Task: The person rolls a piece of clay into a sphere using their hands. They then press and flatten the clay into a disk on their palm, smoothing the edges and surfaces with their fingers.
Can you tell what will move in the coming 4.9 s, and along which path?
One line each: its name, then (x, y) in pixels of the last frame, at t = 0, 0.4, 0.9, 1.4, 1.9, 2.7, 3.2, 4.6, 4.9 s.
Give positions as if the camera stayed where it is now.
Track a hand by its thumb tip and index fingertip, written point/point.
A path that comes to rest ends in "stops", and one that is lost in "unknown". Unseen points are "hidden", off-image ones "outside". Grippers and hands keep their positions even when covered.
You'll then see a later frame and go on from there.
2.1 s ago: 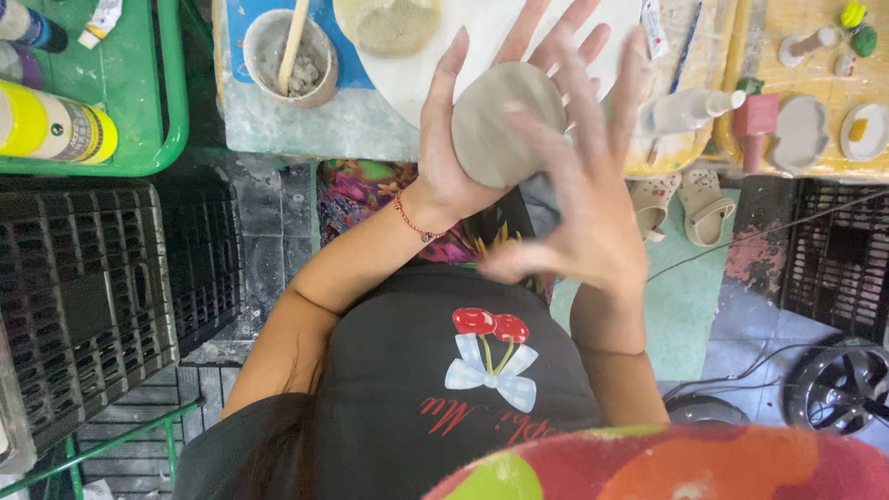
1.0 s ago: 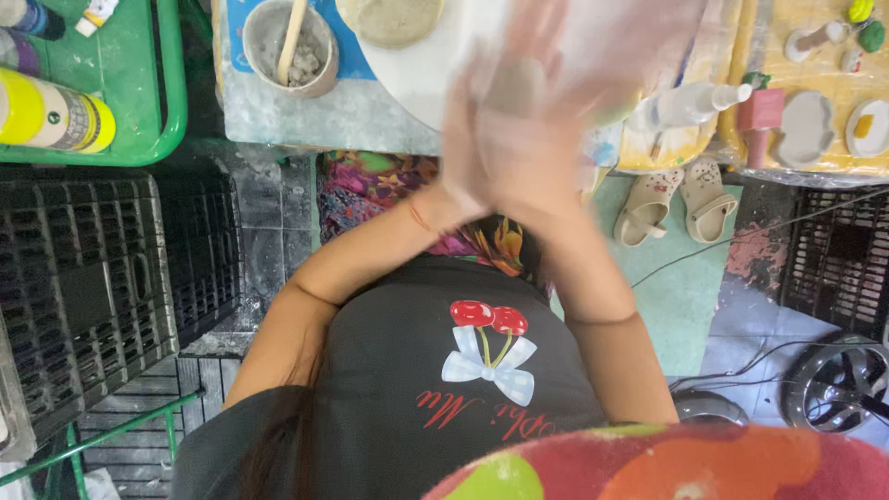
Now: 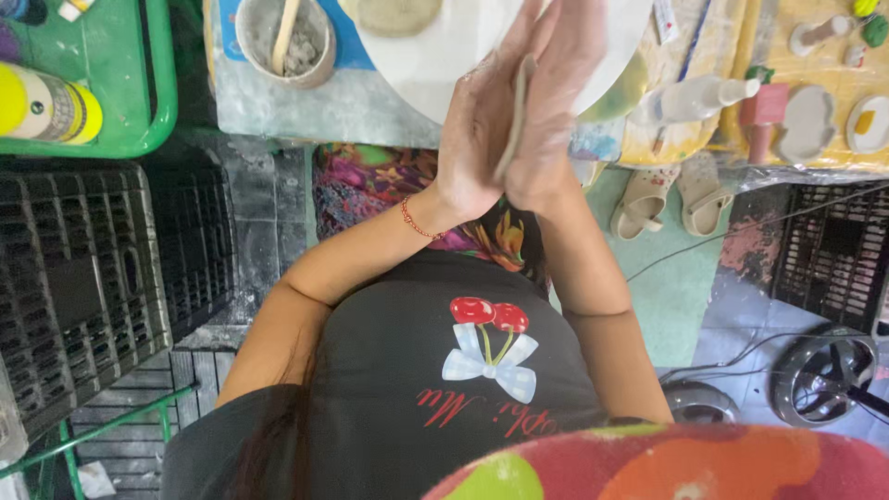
gray clay disk: (517, 119) (587, 132) (595, 150) (570, 141) (508, 142) (508, 156) (499, 135) (499, 141) (490, 141)
left hand: (482, 64)/(533, 29) (540, 106)/(584, 98) (563, 143)/(588, 134) (530, 145)/(541, 101) (468, 36)/(576, 10) (453, 57)/(561, 24) (434, 66)/(505, 18) (437, 69)/(503, 24) (453, 63)/(526, 49)
right hand: (586, 107)/outside (789, 87)/outside (769, 159)/(632, 47) (607, 151)/(601, 101) (506, 197)/(515, 160) (600, 176)/(609, 116) (564, 73)/(587, 10) (493, 106)/(555, 34) (485, 105)/(531, 14)

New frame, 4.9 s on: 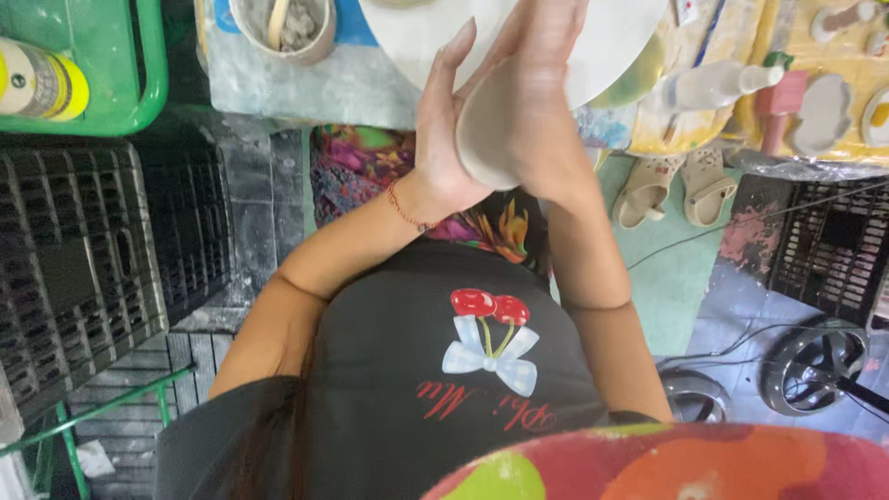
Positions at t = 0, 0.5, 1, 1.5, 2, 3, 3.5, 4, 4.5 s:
gray clay disk: (497, 125) (504, 147) (523, 144) (507, 127) (507, 127) (497, 157) (553, 174) (553, 110) (541, 68)
left hand: (459, 39)/(538, 24) (469, 30)/outside (509, 38)/(601, 37) (475, 65)/(533, 28) (465, 61)/(538, 13) (486, 96)/(564, 28) (524, 158)/(575, 86) (534, 121)/(539, 69) (503, 108)/(491, 35)
right hand: (493, 87)/outside (508, 211)/(507, 165) (564, 111)/(609, 43) (537, 82)/(586, 5) (563, 79)/outside (592, 167)/(567, 101) (569, 189)/(590, 182) (613, 116)/(629, 84) (595, 71)/(612, 25)

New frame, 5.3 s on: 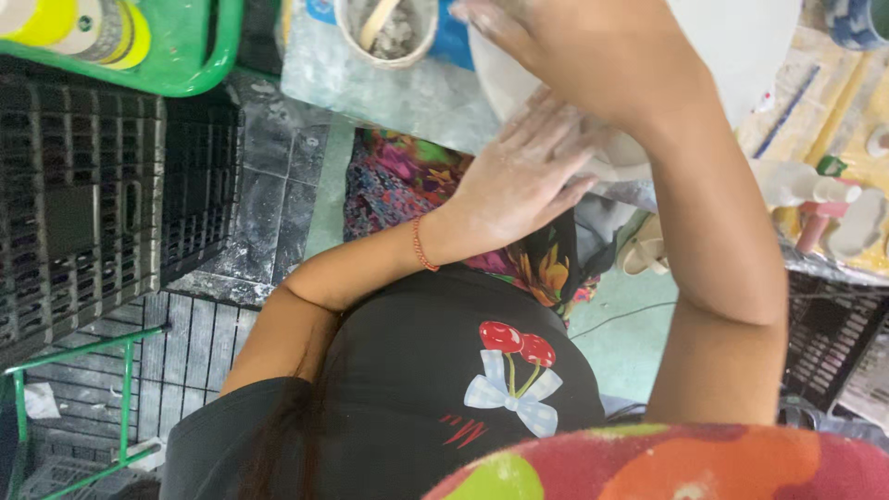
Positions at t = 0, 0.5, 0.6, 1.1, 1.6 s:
wooden sculpting stick: (379, 18) outside outside (437, 4) (470, 9)
left hand: (589, 185)/(594, 132) (590, 181)/(591, 146) (591, 180)/(588, 154) (528, 114)/(512, 78) (436, 20)/outside
right hand: (495, 24)/(508, 11) outside outside/(573, 2) (522, 13)/outside (526, 43)/(522, 20)

